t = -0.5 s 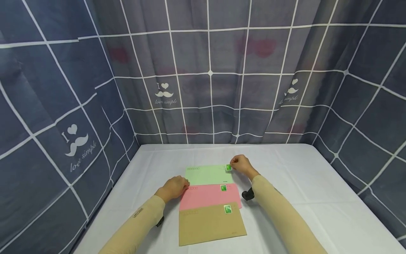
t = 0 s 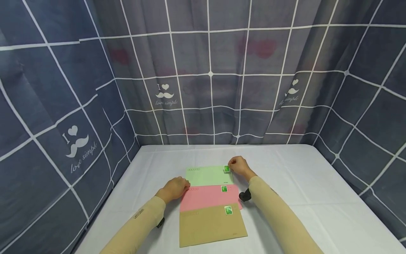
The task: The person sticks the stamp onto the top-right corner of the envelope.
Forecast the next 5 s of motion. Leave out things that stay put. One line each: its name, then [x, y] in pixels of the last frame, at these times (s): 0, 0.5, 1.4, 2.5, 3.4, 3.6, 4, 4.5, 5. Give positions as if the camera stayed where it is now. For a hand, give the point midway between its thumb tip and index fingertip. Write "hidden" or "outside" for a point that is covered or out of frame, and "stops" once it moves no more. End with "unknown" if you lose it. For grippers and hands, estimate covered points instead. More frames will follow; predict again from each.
right hand: [228, 168] [226, 168] [225, 170] [225, 170] [224, 169] [225, 169] [225, 168] [223, 171] [222, 175]

